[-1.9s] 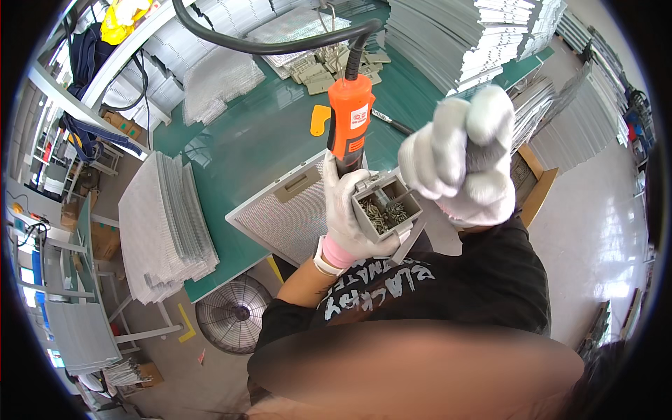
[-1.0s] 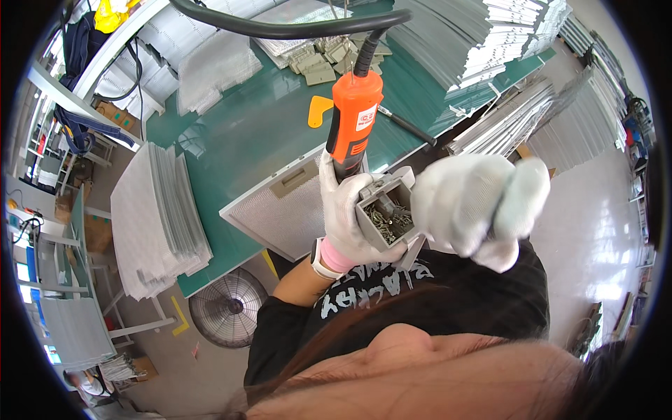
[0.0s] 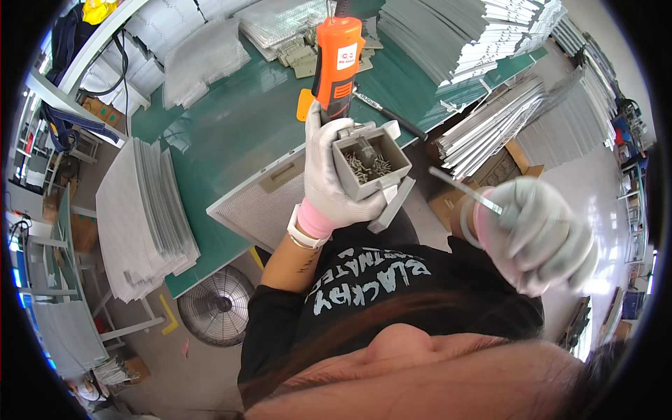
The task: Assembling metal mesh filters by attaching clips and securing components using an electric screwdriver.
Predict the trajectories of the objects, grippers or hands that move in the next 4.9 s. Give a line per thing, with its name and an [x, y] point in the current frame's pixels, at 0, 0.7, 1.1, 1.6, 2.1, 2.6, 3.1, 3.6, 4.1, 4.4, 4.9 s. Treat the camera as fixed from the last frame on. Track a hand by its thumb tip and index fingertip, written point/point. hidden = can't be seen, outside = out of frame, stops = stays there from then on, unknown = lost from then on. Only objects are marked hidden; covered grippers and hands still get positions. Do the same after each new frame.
orange electric screwdriver with gray screw feeder: [336, 92] [355, 58] [358, 61] [354, 65] [366, 67] [365, 72] [368, 78] [368, 79] [370, 79] [374, 80] [388, 97]
gray-handled manual screwdriver: [499, 210] [424, 145] [426, 158] [429, 165] [445, 168] [454, 161] [448, 158] [450, 161] [456, 154] [454, 169] [490, 164]
gray screw feeder lid: [393, 206] [388, 217] [390, 219] [390, 221] [416, 211] [433, 206] [430, 211] [430, 212] [433, 207] [431, 214] [393, 255]
left hand: [381, 183]/[348, 121] [399, 184]/[377, 109] [402, 188]/[379, 112] [405, 191]/[375, 117] [412, 177]/[400, 117] [419, 174]/[406, 121] [421, 181]/[404, 124] [419, 183]/[402, 125] [420, 182]/[410, 128] [420, 185]/[411, 132] [405, 233]/[398, 157]
right hand: [542, 286]/[565, 286] [398, 194]/[382, 108] [402, 194]/[388, 148] [399, 199]/[390, 152] [433, 189]/[431, 165] [441, 190]/[434, 158] [440, 197]/[436, 160] [439, 198]/[438, 164] [441, 193]/[440, 154] [441, 204]/[439, 172] [464, 177]/[471, 151]

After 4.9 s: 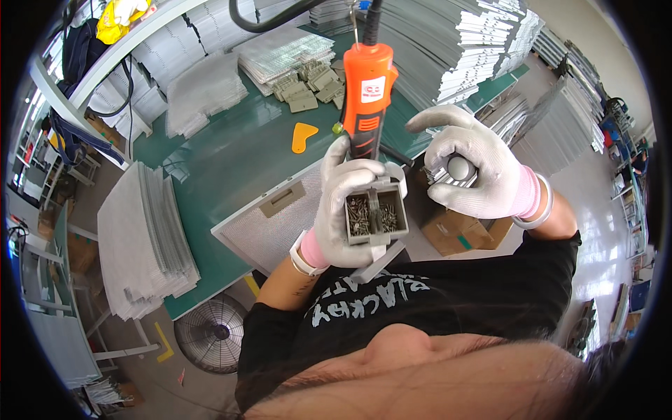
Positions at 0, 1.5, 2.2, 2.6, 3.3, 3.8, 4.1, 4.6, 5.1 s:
orange electric screwdriver with gray screw feeder: [365, 124] [356, 120] [341, 106] [336, 110] [337, 104] [336, 103] [336, 102] [337, 102] [342, 102]
gray-handled manual screwdriver: [456, 169] [438, 159] [418, 132] [384, 122] [424, 114] stops
gray screw feeder lid: [380, 261] [383, 251] [368, 237] [361, 236] [362, 230] [361, 173] [355, 170] [364, 168] [371, 167]
left hand: [390, 243]/[377, 174] [383, 234]/[373, 172] [371, 215]/[350, 147] [370, 227]/[353, 154] [364, 221]/[351, 146] [368, 200]/[352, 149] [358, 197]/[334, 137] [366, 191]/[333, 137] [379, 192]/[347, 137]
right hand: [437, 185]/[439, 161] [422, 173]/[421, 153] [410, 141]/[406, 127] [385, 129]/[380, 120] [384, 214]/[384, 235] [369, 193]/[373, 155] [367, 181]/[360, 129] [377, 135]/[362, 139] [382, 132]/[366, 132]

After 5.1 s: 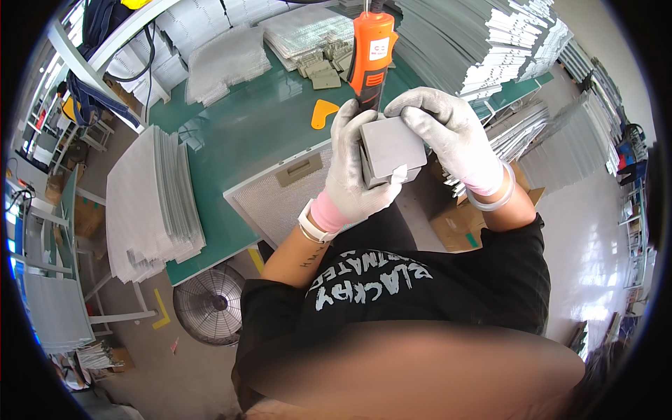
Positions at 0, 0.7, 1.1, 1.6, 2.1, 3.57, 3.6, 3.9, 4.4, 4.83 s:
gray screw feeder lid: [393, 146] [387, 154] [392, 151] [392, 157] [355, 162] [324, 167] [323, 167] [326, 165] [335, 162] [344, 162]
strip of white tape: hidden hidden hidden hidden [390, 147] [366, 162] [367, 162] [380, 161] [396, 165] [380, 172]
left hand: [397, 173]/[372, 115] [395, 165]/[347, 103] [400, 180]/[353, 106] [397, 182]/[362, 110] [342, 180]/[357, 129] [280, 179]/[330, 136] [281, 179]/[330, 136] [286, 178]/[332, 134] [293, 177]/[341, 133] [309, 178]/[349, 133]
right hand: [408, 112]/[391, 112] [403, 159]/[384, 135] [406, 176]/[392, 136] [409, 180]/[391, 141] [425, 144]/[411, 84] [379, 164]/[383, 134] [381, 163]/[385, 133] [401, 168]/[406, 133] [418, 160]/[430, 145] [398, 148]/[397, 142]

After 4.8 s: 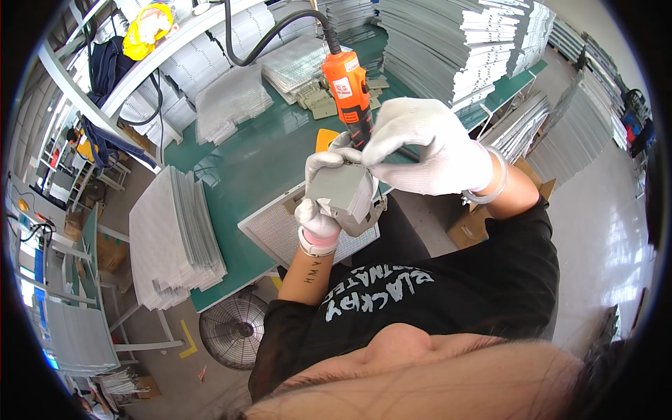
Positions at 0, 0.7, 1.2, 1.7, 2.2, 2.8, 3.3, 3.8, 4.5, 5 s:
orange electric screwdriver with gray screw feeder: [355, 109] [362, 141] [346, 111] [345, 106] [311, 30] outside outside outside stops
gray screw feeder lid: [336, 186] [337, 185] [333, 186] [330, 184] [258, 96] [227, 19] [262, 26] [277, 25] [270, 27] [270, 27]
strip of white tape: [363, 191] [365, 173] [359, 172] [357, 174] [291, 77] [247, 13] outside outside [291, 2] outside
left hand: [306, 204]/[339, 159] [311, 199]/[342, 160] [303, 202]/[337, 162] [302, 196]/[334, 160] [203, 107]/[265, 65] [260, 35]/[229, 4] [274, 27]/[260, 12] [284, 23]/[278, 10] [279, 26]/[275, 7] [279, 28]/[271, 7]
right hand: [379, 167]/[373, 162] [337, 115]/[322, 106] [379, 175]/[362, 153] [367, 164]/[354, 155] [287, 30]/outside outside outside outside outside outside

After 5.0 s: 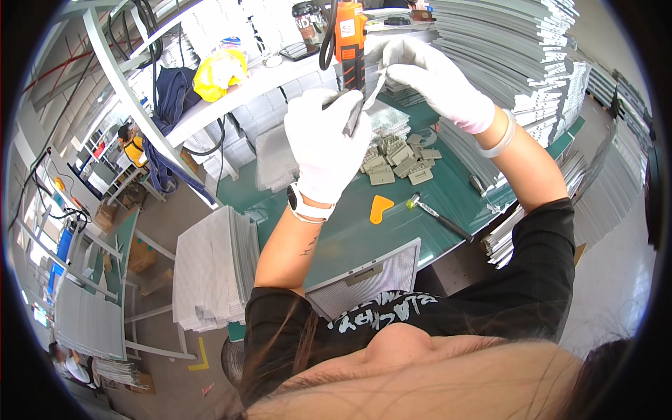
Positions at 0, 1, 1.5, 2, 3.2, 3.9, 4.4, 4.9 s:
orange electric screwdriver with gray screw feeder: [351, 51] [351, 52] [351, 53] [354, 57] [359, 44] [381, 97] [385, 75] [392, 84]
gray screw feeder lid: [353, 115] [342, 116] [341, 117] [347, 120] [368, 131] [373, 136] [374, 135] [377, 143]
strip of white tape: [376, 89] [377, 125] [380, 116] [393, 115] [357, 104] [358, 109] [384, 121] [384, 130]
left hand: [360, 117]/[356, 97] [360, 114]/[349, 96] [354, 115]/[345, 95] [359, 120]/[354, 104] [377, 137]/[374, 116] [383, 148]/[373, 116] [389, 152]/[373, 116] [396, 166]/[375, 127]
right hand: [389, 76]/[374, 63] [403, 137]/[379, 87] [415, 133]/[387, 107] [434, 114]/[420, 83] [332, 83]/[324, 77] [351, 73]/[348, 65] [393, 93]/[394, 71] [394, 97]/[384, 99]

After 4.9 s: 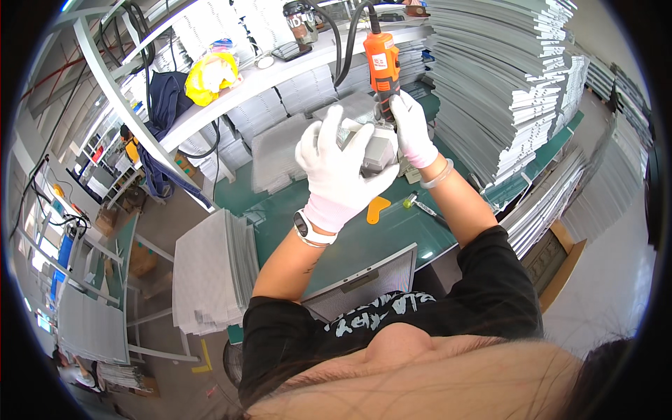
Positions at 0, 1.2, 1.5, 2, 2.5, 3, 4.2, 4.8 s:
orange electric screwdriver with gray screw feeder: [384, 83] [381, 89] [376, 85] [362, 57] [436, 86] [360, 143] [371, 192] [380, 204]
gray screw feeder lid: [370, 145] [356, 149] [344, 142] [284, 78] hidden hidden [312, 242] [326, 261]
strip of white tape: [376, 131] [366, 136] [354, 132] [305, 79] hidden hidden [328, 226] [341, 244]
framed metal mesh filter with clip: [363, 288] [363, 288] [363, 288] [363, 288] [363, 288] [362, 290] [387, 284] [399, 284]
left hand: [389, 168]/[367, 129] [371, 168]/[333, 121] [353, 161]/[316, 122] [281, 98]/[278, 70] [338, 247]/[326, 214] [362, 280]/[350, 274] [378, 289]/[371, 274] [375, 288]/[371, 277]
right hand: [387, 97]/[377, 99] [381, 105]/[376, 107] [373, 108]/[372, 110] [332, 36]/[325, 25] outside [338, 102]/[336, 82] [352, 227]/[343, 185] [361, 237]/[349, 202]

